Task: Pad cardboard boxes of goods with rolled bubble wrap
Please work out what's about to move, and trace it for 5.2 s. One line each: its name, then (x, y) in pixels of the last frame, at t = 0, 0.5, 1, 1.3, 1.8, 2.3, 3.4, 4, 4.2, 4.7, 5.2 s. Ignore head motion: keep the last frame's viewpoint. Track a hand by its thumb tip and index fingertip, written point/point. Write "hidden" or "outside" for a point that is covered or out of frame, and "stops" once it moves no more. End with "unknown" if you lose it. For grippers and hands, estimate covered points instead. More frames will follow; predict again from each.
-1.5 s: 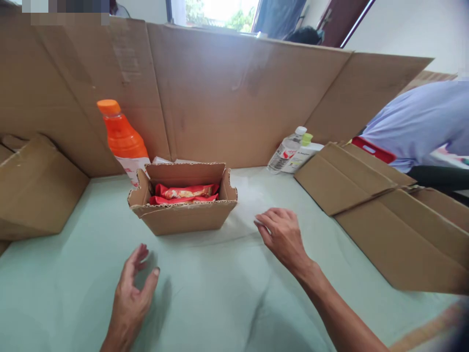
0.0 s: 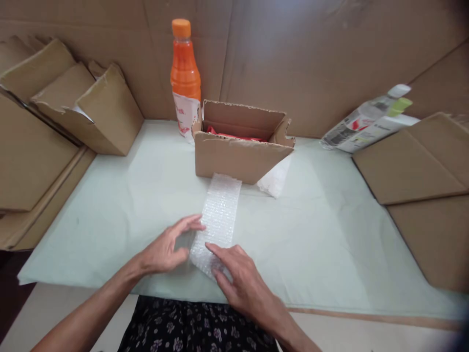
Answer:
cardboard box with red snack bags: (238, 145) (238, 145) (238, 145) (238, 145) (238, 145) (238, 145) (244, 143) (227, 182) (229, 180) (229, 178) (228, 169)
long bubble wrap strip: (218, 221) (218, 215) (219, 212) (220, 217) (218, 221) (222, 225) (257, 223) (239, 169) (219, 189) (216, 191) (226, 178)
left hand: (189, 244)/(203, 213) (197, 231)/(198, 211) (197, 230)/(200, 210) (199, 248)/(206, 228) (202, 241)/(207, 224) (206, 229)/(207, 215) (218, 148)/(233, 135) (197, 201)/(213, 200) (197, 199)/(214, 197) (198, 198)/(214, 195) (184, 205)/(195, 194)
right hand: (217, 267)/(202, 245) (228, 232)/(230, 211) (220, 254)/(216, 237) (223, 248)/(215, 244) (223, 254)/(217, 243) (225, 249)/(221, 236) (266, 222)/(258, 222) (252, 168)/(249, 167) (230, 183)/(237, 188) (229, 190)/(236, 197) (275, 165)/(263, 165)

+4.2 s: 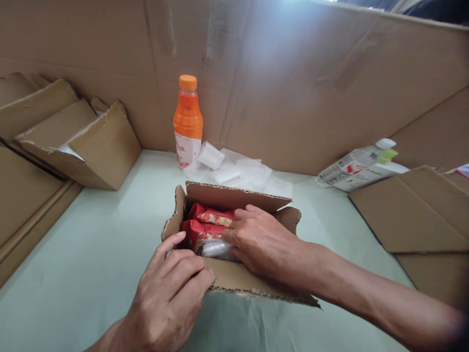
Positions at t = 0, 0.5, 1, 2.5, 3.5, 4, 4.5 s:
cardboard box with red snack bags: (231, 242) (230, 239) (229, 231) (34, 224) (48, 217) stops
long bubble wrap strip: (218, 249) (214, 249) (230, 256) hidden hidden hidden hidden
left hand: (193, 278)/(214, 276) (193, 274)/(214, 273) (176, 293)/(192, 295) (44, 288)/(9, 283) (75, 270)/(37, 264) (188, 247)/(190, 223) (204, 222)/(208, 203)
right hand: (231, 242)/(239, 251) (229, 248)/(238, 260) (286, 241)/(271, 234) (98, 215)/(99, 191) (108, 264)/(97, 256) (199, 216)/(192, 212) (210, 210)/(203, 204)

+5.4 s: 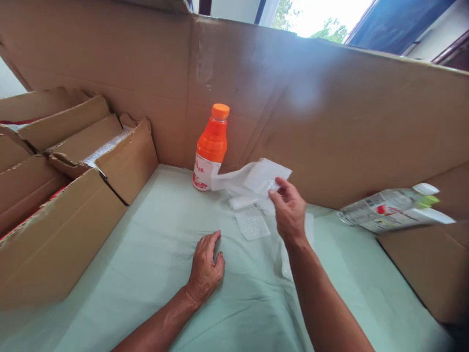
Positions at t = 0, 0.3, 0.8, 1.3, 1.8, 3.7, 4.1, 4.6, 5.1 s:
cardboard box with red and beige snack bags: (432, 269) (432, 269) (432, 269) (432, 269) (432, 269) hidden (294, 330) (292, 329) (247, 267)
long bubble wrap strip: (299, 244) (299, 244) (299, 244) (299, 244) (304, 253) (259, 200) stops
partly folded bubble wrap piece: (265, 177) (277, 200) (279, 211) (279, 211) (279, 211) (279, 211) (279, 211) (279, 211) hidden
small bubble wrap sheet: (250, 219) (250, 219) (247, 216) (259, 189) (264, 193) hidden hidden hidden hidden
left hand: (217, 254)/(220, 233) (217, 254)/(221, 235) (217, 254)/(222, 237) (217, 254)/(222, 236) (217, 254)/(221, 238) (228, 290)/(234, 267) (207, 340)/(204, 293) (212, 326)/(205, 295) (210, 295)/(197, 279)
right hand: (270, 189)/(274, 177) (298, 201)/(301, 197) (245, 208)/(238, 204) (281, 181)/(279, 186) (300, 251)/(307, 247) unknown

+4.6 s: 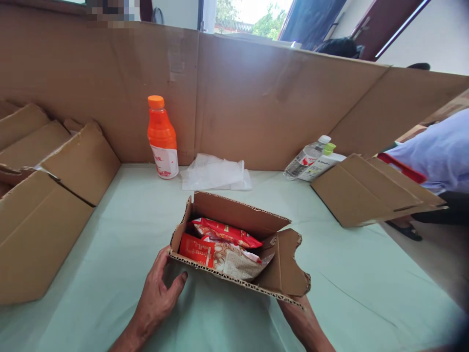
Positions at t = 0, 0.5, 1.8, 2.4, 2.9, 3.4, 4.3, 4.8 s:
cardboard box with red and beige snack bags: (238, 249) (209, 220) (210, 193) (209, 194) (208, 194) (210, 194) (218, 182) (218, 182)
long bubble wrap strip: (216, 174) (216, 174) (240, 165) (273, 203) (271, 233) (263, 224) (265, 237) (243, 266)
left hand: (182, 267)/(178, 252) (181, 250)/(172, 244) (186, 225)/(180, 220) (185, 226)/(180, 220) (184, 226)/(179, 218) (185, 225)/(180, 217) (189, 227)/(184, 211) (221, 262)/(216, 248)
right hand: (267, 278)/(262, 272) (250, 241)/(240, 229) (245, 172)/(247, 178) (283, 215)/(286, 213) (284, 252)/(285, 252) (263, 239)/(257, 233) (269, 229)/(258, 216) (243, 296)/(236, 298)

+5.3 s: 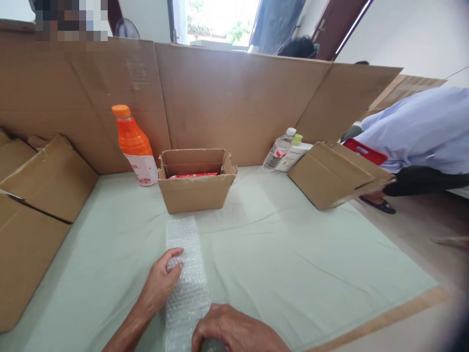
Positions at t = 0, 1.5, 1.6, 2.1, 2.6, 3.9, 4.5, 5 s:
long bubble wrap strip: (186, 279) (187, 263) (187, 263) (188, 286) (201, 287) (195, 269) (196, 254) (194, 268)
left hand: (184, 261)/(184, 249) (179, 198)/(175, 187) (179, 193)/(175, 181) (177, 274)/(183, 258) (203, 298)/(210, 277) (172, 322)/(183, 293) (179, 285)/(181, 262) (178, 312)/(183, 289)
right hand: outside (219, 197)/(221, 188) (218, 193)/(221, 184) (201, 223)/(199, 210) (208, 211)/(206, 201) (218, 323)/(210, 322) (210, 310)/(200, 298) (215, 307)/(206, 294)

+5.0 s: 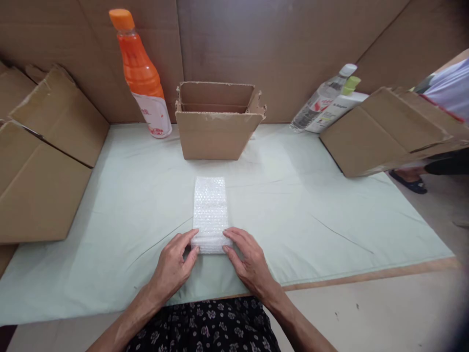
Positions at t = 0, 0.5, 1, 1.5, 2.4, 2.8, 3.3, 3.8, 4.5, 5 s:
cardboard box with red and beige snack bags: (217, 121) (217, 121) (217, 121) (217, 121) (217, 121) (217, 121) (222, 131) (212, 186) (208, 187) (207, 184)
long bubble wrap strip: (210, 215) (210, 223) (208, 222) (207, 243) (216, 224) (239, 218) (300, 188) (223, 159) (200, 199) (202, 198)
left hand: (195, 246)/(200, 230) (197, 252)/(204, 235) (194, 239)/(192, 222) (199, 240)/(188, 222) (208, 233)/(207, 213) (213, 177)/(222, 154) (202, 139)/(209, 142) (173, 221)/(191, 217) (176, 223)/(191, 218) (176, 217)/(190, 216)
right hand: (229, 246)/(221, 236) (221, 249)/(213, 241) (218, 247)/(211, 238) (220, 248)/(218, 238) (221, 222)/(218, 223) (247, 215)/(246, 214) (311, 190)/(313, 182) (245, 161)/(238, 148) (219, 191)/(218, 203) (218, 195)/(218, 201)

